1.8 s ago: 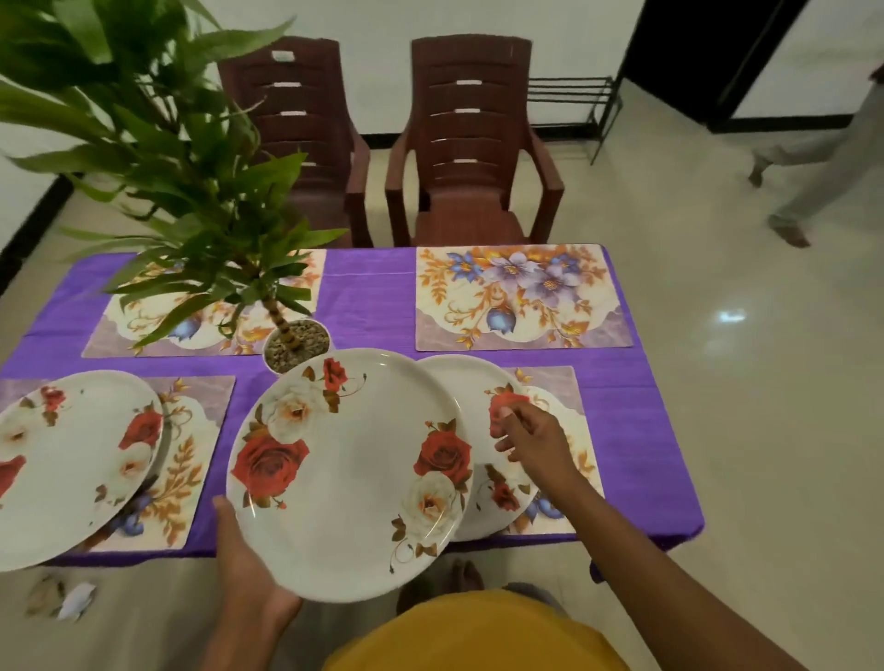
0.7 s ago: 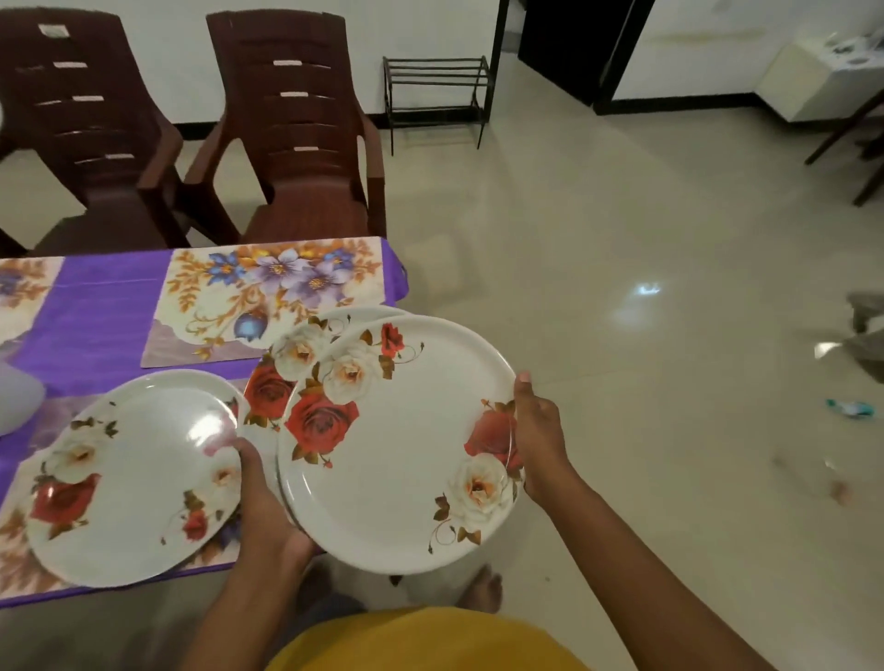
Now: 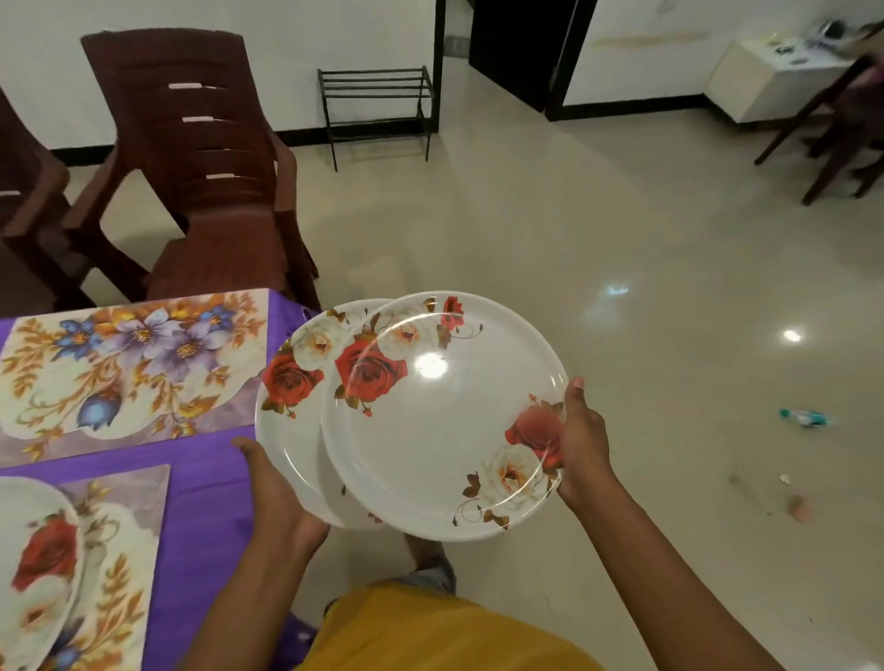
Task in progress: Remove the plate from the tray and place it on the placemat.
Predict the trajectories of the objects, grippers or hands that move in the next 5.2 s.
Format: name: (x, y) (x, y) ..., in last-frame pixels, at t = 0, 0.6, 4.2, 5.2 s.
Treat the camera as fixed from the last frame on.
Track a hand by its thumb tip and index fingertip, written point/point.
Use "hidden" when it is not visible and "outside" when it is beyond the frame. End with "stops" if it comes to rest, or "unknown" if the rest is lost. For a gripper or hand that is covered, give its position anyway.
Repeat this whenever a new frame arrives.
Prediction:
white plate with rose pattern: (446, 414) (430, 297) hidden (167, 371)
white plate with rose pattern: (307, 408) (328, 301) hidden (86, 320)
left hand: (246, 422)/(317, 401) (275, 297)/(317, 294) unknown
right hand: (576, 382)/(544, 408) (523, 228)/(499, 261) unknown

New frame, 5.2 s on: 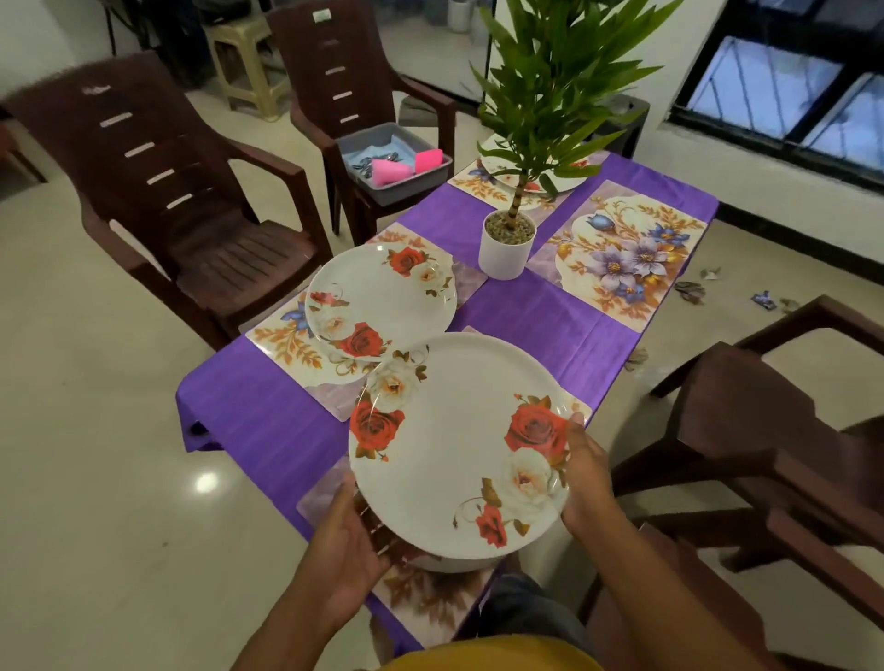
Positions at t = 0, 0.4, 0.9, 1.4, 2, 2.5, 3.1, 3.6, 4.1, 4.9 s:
white plate with rose pattern: (463, 444) (484, 445) (491, 405) (536, 372) (587, 321) (611, 299) (602, 272) (599, 280) (600, 275) (580, 286)
left hand: (358, 470)/(393, 474) (401, 441)/(410, 439) (419, 424)/(421, 420) (481, 387)/(480, 386) (579, 321)/(582, 326) (601, 299)/(593, 303) (625, 260)/(604, 271) (620, 273)/(606, 270) (622, 266)/(608, 263) (644, 197)/(646, 183)
right hand: (572, 415)/(542, 426) (563, 354)/(542, 380) (572, 329)/(556, 352) (616, 308)/(599, 302) (654, 249)/(632, 251) (672, 223)/(661, 234) (653, 203)/(648, 199) (643, 208)/(634, 211) (648, 209)/(636, 206) (674, 163)/(668, 164)

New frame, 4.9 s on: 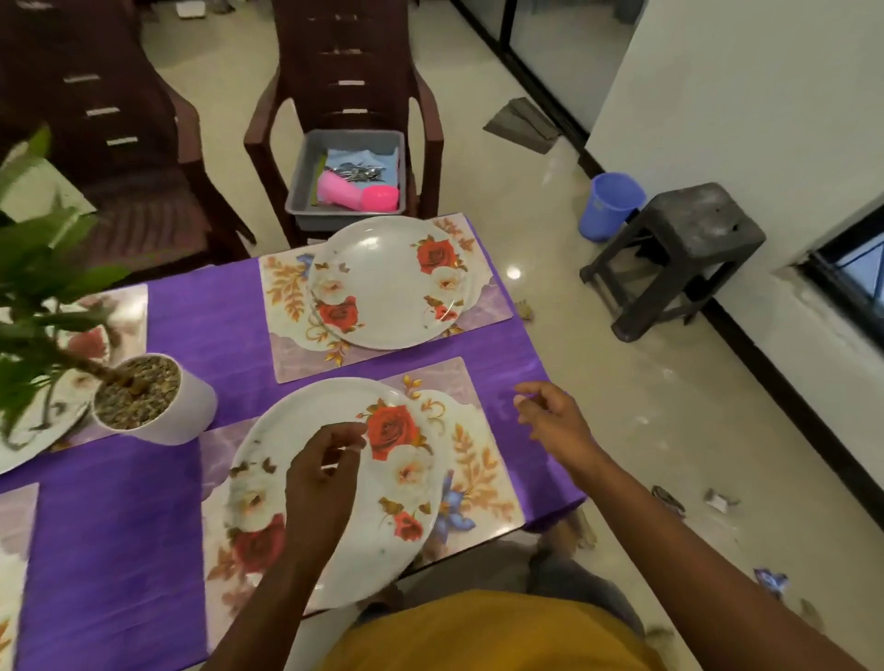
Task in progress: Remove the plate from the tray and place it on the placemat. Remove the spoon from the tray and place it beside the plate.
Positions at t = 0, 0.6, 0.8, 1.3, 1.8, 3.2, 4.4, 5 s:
left hand: (353, 450)/(365, 432) (618, 387)/(635, 372) (635, 361)/(652, 348) (609, 283)/(619, 275) (543, 203)/(551, 195) (364, 124)/(367, 120) (364, 130)/(360, 124) (362, 154)/(363, 150)
right hand: (520, 400)/(516, 393) (694, 369)/(683, 369) (702, 339)/(691, 338) (676, 254)/(670, 255) (600, 170)/(595, 173) (389, 100)/(387, 102) (368, 131)/(371, 129) (348, 148)/(347, 152)

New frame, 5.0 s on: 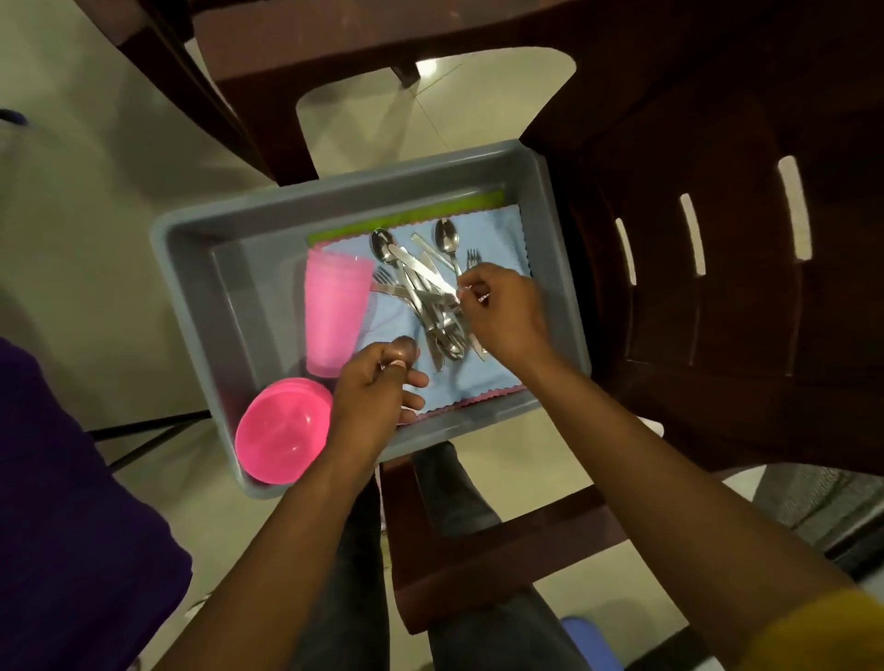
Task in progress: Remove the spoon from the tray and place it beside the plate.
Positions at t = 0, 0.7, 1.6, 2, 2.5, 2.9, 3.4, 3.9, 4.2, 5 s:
bunch of steel spoons: (401, 362) (390, 389) (375, 409) (381, 405) (388, 421) (378, 419) (350, 463) outside outside outside
left hand: (399, 360)/(415, 357) (385, 336)/(401, 335) (374, 362)/(380, 351) (368, 346)/(382, 346) (366, 351)/(382, 354) (369, 367)/(378, 360) (336, 386)/(355, 383) (55, 555)/(227, 503) outside unknown
right hand: (462, 288)/(459, 286) (479, 298)/(476, 296) (404, 273)/(412, 269) (419, 372)/(419, 372) (455, 354)/(467, 345) (468, 371)/(471, 368) (586, 350)/(550, 325) (44, 550)/outside outside outside

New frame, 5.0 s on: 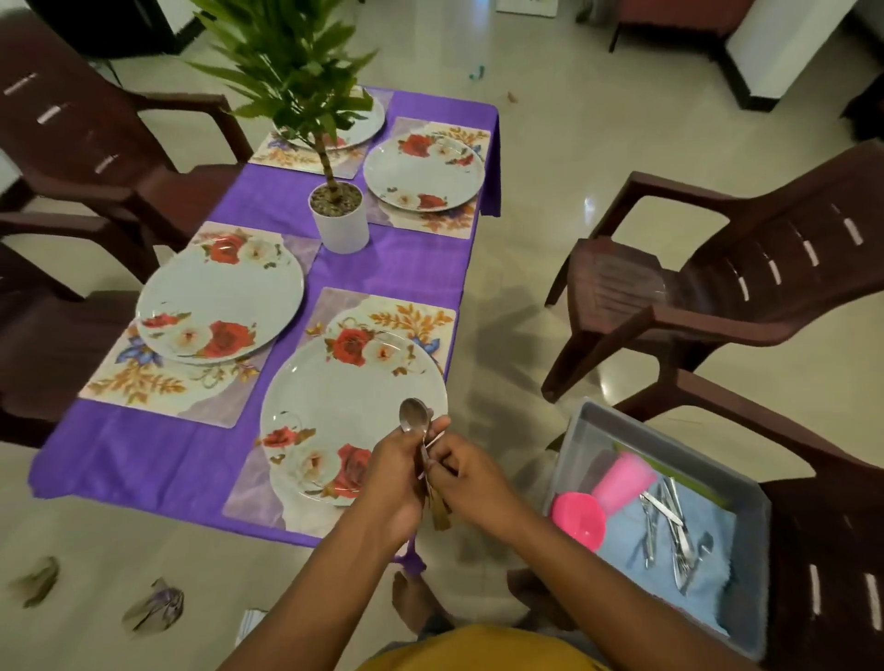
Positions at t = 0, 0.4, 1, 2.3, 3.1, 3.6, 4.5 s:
bunch of steel spoons: (425, 463) (383, 439) (363, 408) (362, 378) (383, 326) (438, 238) (447, 187)
steel spoon: hidden hidden (390, 418) (378, 321) stops
left hand: (425, 427)/(446, 420) (380, 416)/(399, 415) (352, 390)/(369, 385) (387, 380)/(338, 370) (399, 320)/(373, 310) (448, 238)/(451, 245) (463, 187)/(455, 192)
right hand: (430, 461)/(431, 470) (385, 434)/(384, 442) (368, 398)/(362, 401) (385, 321)/(385, 318) (390, 310)/(399, 310) (443, 232)/(435, 221) (478, 152)/(469, 148)

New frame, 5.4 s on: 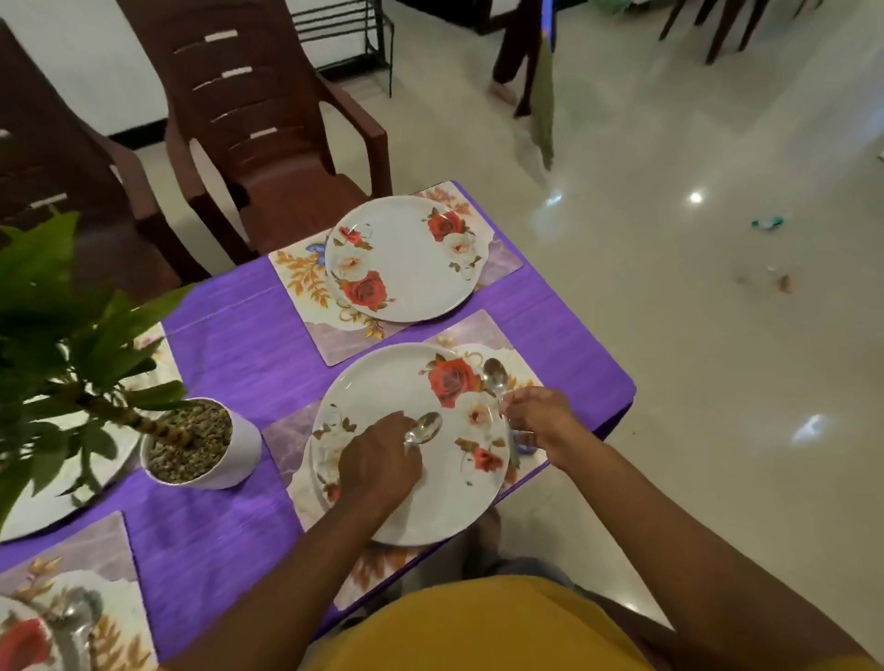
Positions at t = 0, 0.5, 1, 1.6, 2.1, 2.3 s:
bunch of steel spoons: (414, 434) (437, 427) (434, 426) (431, 425) (474, 394) (512, 392)
steel spoon: (503, 404) (500, 378) (500, 381) (502, 383) (502, 366) (502, 366)
left hand: (417, 435)/(408, 411) (451, 438)/(429, 412) (448, 442)/(415, 400) (449, 439)/(407, 394) (485, 412)/(462, 370) (510, 408)/(501, 381)
right hand: (503, 415)/(502, 406) (507, 384)/(504, 380) (501, 385)/(502, 382) (520, 379)/(508, 374) (482, 393)/(491, 397) (509, 392)/(517, 396)

